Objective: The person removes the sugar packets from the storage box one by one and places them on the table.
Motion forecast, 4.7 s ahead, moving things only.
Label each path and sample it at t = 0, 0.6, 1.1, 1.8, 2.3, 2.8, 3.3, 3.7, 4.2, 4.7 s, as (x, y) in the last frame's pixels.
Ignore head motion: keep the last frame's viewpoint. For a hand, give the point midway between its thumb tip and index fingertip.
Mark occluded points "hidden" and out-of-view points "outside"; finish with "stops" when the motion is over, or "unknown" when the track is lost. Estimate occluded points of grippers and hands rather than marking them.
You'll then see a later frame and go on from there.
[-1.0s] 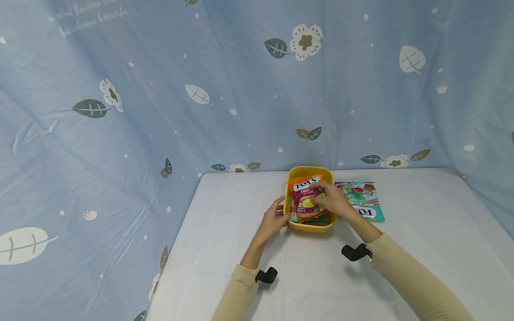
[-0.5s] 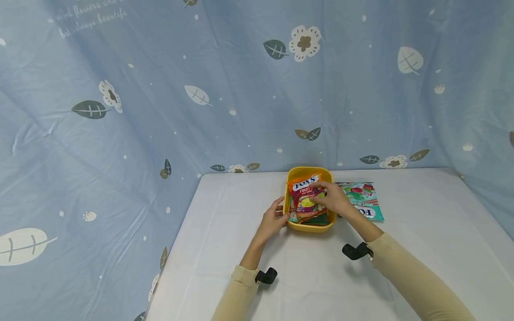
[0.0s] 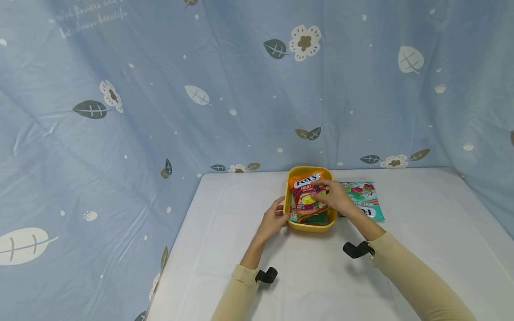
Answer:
orange Fox's fruit candy packet: (308, 196) (312, 192) (317, 190) (326, 187) (337, 185) (349, 184) (362, 183) (374, 182) (386, 185) (391, 187)
right hand: (311, 190) (313, 188) (318, 185) (329, 182) (339, 181) (354, 180) (369, 178) (380, 178) (394, 181) (400, 182)

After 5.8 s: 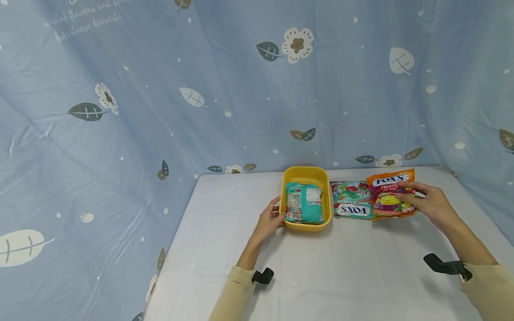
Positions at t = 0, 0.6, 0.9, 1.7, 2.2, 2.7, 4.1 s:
orange Fox's fruit candy packet: (393, 193) (396, 197) (395, 199) (395, 204) stops
right hand: (400, 188) (404, 191) (403, 192) (407, 196) (408, 199) (409, 201) (411, 206)

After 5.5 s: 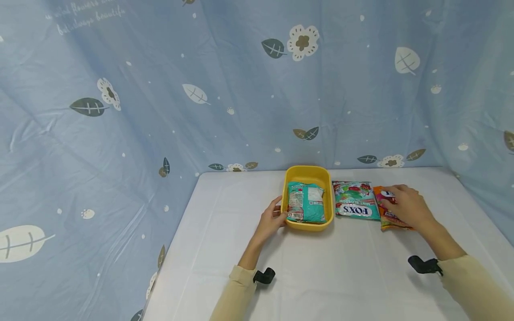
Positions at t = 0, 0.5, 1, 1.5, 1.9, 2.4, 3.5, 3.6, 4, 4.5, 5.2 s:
right hand: (385, 198) (374, 196) (360, 194) (346, 193) (337, 191) (326, 189) (309, 189) (308, 190) (306, 191) stops

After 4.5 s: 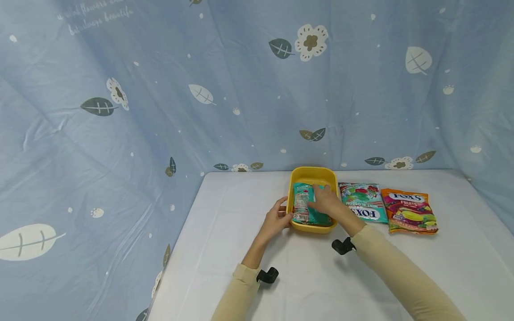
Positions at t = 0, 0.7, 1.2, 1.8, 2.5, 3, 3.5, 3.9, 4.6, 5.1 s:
teal candy packet with white label: (312, 205) (312, 204) (312, 205) (312, 203) (312, 202) (312, 201) (313, 200) (314, 198) (317, 196) (322, 195)
left hand: (290, 206) (290, 200) stops

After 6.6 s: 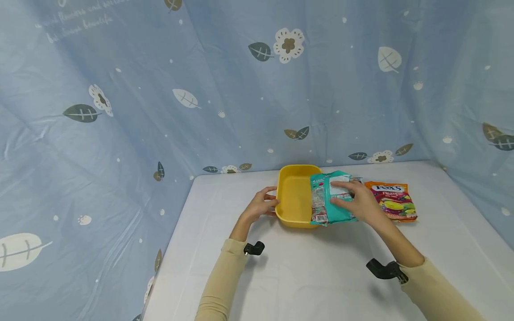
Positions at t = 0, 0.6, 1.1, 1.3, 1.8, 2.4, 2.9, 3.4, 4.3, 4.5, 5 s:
teal candy packet with white label: (333, 198) (342, 205) (345, 209) (347, 210) (353, 217) (355, 230) (353, 238) stops
right hand: (333, 193) (343, 200) (346, 203) (348, 204) (356, 210) (357, 221) (354, 229) stops

